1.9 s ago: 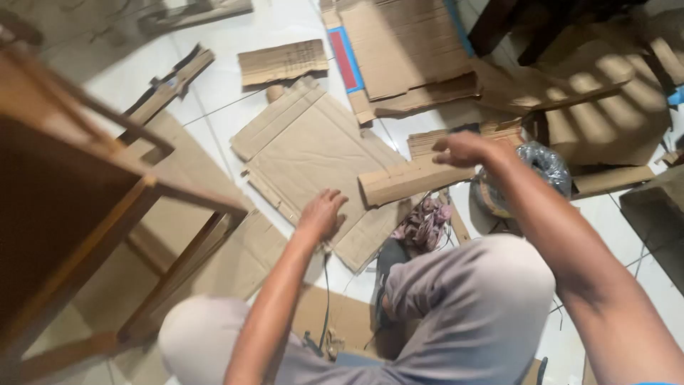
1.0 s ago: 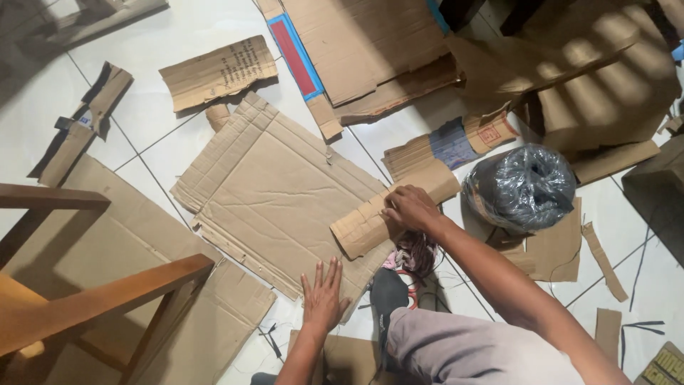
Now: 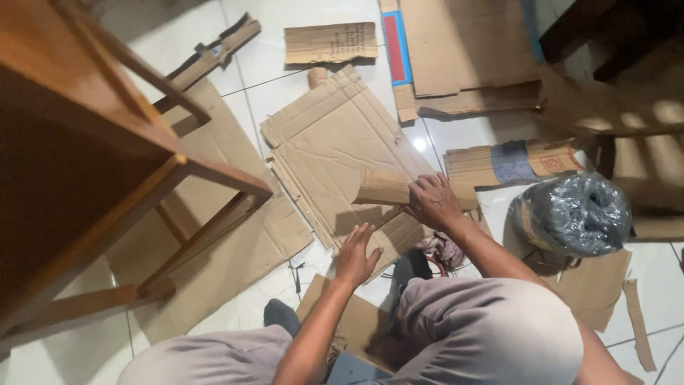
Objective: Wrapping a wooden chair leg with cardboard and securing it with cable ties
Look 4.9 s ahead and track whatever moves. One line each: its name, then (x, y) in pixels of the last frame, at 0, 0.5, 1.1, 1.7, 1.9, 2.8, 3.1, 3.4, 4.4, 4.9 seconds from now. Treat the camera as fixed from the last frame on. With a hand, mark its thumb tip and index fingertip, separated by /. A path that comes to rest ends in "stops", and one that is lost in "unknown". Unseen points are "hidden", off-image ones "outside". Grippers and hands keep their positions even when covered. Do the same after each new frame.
large flattened cardboard box: (340, 166) (336, 176) (334, 179) (326, 184) (325, 186) (381, 130) (448, 135) (471, 112) (430, 152) (430, 152)
folded plain cardboard strip: (415, 192) (418, 194) (427, 182) (416, 195) (416, 195) hidden hidden hidden hidden hidden
ribbed corrugated cardboard piece: hidden hidden hidden hidden hidden (355, 164) (355, 164) (355, 164) (352, 149) (329, 140)
short bent black tie: hidden hidden hidden hidden hidden (355, 234) (352, 249) (345, 240) hidden hidden
left hand: (381, 252)/(374, 227) (357, 246)/(334, 243) (351, 241)/(348, 241) (347, 231)/(334, 240) (355, 232)/(344, 233) (347, 235)/(353, 252) (346, 274)/(344, 274) (340, 262)/(339, 254) (346, 296)/(344, 287) (307, 245)/(307, 242)
right hand: (405, 207)/(414, 192) (407, 207)/(422, 207) (415, 196)/(433, 199) (392, 237)/(405, 232) (394, 236)/(412, 240) (447, 191)/(446, 193) (471, 179)/(477, 186) (498, 161)/(507, 183) (369, 211)/(364, 203) (364, 154)/(368, 146)

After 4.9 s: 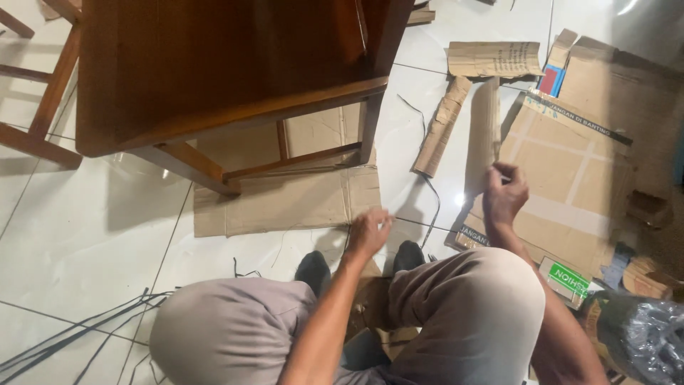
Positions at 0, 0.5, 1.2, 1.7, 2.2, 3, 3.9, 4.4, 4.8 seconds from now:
ribbed corrugated cardboard piece: (484, 137) (421, 154) (407, 168) (380, 145) (369, 133) (374, 125) (370, 146) stops
long black tie: (438, 203) (438, 203) (438, 203) (438, 203) (438, 203) (438, 203) (439, 199) (449, 122) (415, 163)
left hand: (389, 221)/(389, 220) (396, 133)/(375, 133) (392, 157)/(388, 152) (388, 138)/(392, 130) (365, 130)/(364, 115) (369, 123)/(377, 120) (385, 149)/(379, 151) (385, 144)/(378, 143) (386, 145)/(380, 150)
right hand: (488, 169)/(495, 165) (443, 211)/(433, 185) (443, 229)/(443, 217) (393, 150)/(409, 109) (376, 127)/(389, 106) (373, 127)/(382, 118) (431, 220)/(438, 205) (448, 132)/(449, 122) (407, 138)/(411, 131)

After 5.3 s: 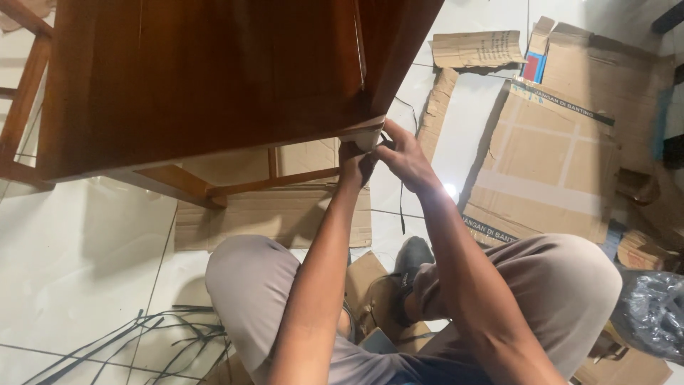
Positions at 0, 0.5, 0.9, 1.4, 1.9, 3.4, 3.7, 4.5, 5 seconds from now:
long black tie: (401, 198) (379, 191) (372, 188) (367, 193) (353, 156) (359, 154) (362, 153) (363, 157) (360, 160)
left hand: (372, 141)/(364, 130) (351, 147)/(352, 132) (340, 154)/(348, 139) (333, 141)/(337, 137) (345, 155)/(343, 152) (356, 155)/(361, 162) (357, 156)/(363, 159) (368, 157)/(368, 156) (366, 158)/(366, 155)
right hand: (373, 154)/(365, 118) (340, 153)/(353, 129) (339, 146)/(352, 127) (338, 150)/(352, 129) (344, 151)/(355, 131) (363, 154)/(366, 134) (373, 157)/(370, 140) (368, 173)/(365, 166) (371, 176)/(366, 169)

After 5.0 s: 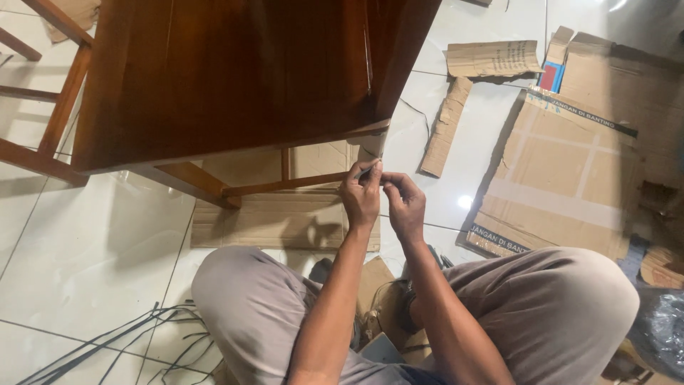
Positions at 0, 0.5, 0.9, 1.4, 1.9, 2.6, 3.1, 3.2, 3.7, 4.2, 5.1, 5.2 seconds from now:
left hand: (380, 166)/(380, 163) (377, 172)/(378, 169) (379, 172)/(380, 172) (376, 174)/(376, 170) (373, 169)/(374, 169) (374, 166)/(375, 168) (377, 167)/(377, 171) (377, 169)/(377, 172) (377, 170)/(377, 172) (376, 177)/(375, 180) (357, 160)/(369, 165) (372, 163)/(378, 165)
right hand: (386, 183)/(380, 176) (379, 160)/(379, 161) (374, 159)/(375, 163) (380, 157)/(380, 165) (379, 170)/(378, 170) (391, 175)/(385, 171) (389, 181)/(384, 174) (388, 181)/(384, 174) (388, 181)/(381, 172) (387, 178)/(379, 169) stops

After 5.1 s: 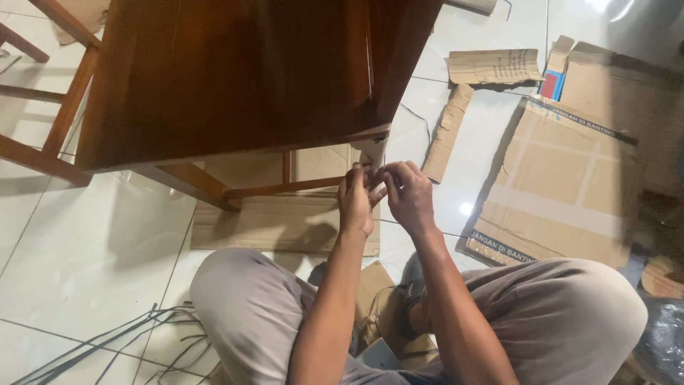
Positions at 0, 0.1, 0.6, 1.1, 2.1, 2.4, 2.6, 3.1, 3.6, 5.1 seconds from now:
long black tie: (377, 168) (379, 167) (384, 165) (378, 164) (379, 164) (379, 155) (379, 153) (381, 149) (381, 145) (381, 143)
left hand: (357, 162)/(369, 168) (372, 165)/(378, 167) (376, 167)/(375, 169) (377, 169)/(376, 168) (371, 171)/(369, 170) (365, 166)/(362, 168) stops
right hand: (383, 175)/(382, 173) (384, 176)/(383, 172) (385, 174)/(391, 166) (378, 174)/(377, 168) (391, 166)/(391, 161) (397, 151)/(397, 151) (398, 147)/(398, 149) (424, 145)/(434, 147) (404, 129)/(399, 131) (384, 131)/(384, 130)

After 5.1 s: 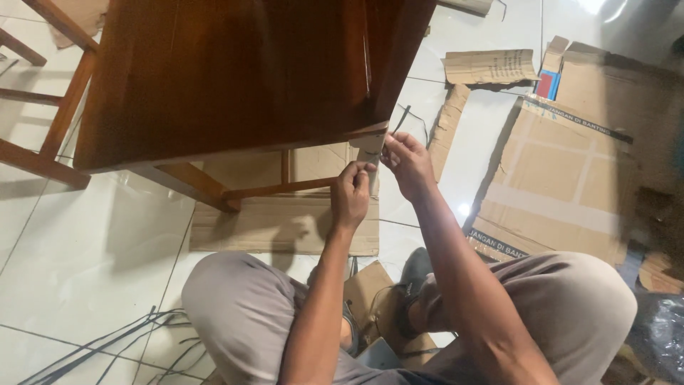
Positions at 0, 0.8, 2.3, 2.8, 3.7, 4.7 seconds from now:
left hand: (364, 174)/(376, 171) (365, 161)/(372, 160) (379, 162)/(370, 154) (385, 156)/(383, 153) (378, 143)/(379, 150) (375, 152)/(376, 155)
right hand: (385, 138)/(386, 136) (398, 138)/(399, 143) (387, 150)/(390, 148) (386, 156)/(388, 150) (392, 163)/(392, 162) (388, 156)/(387, 152)

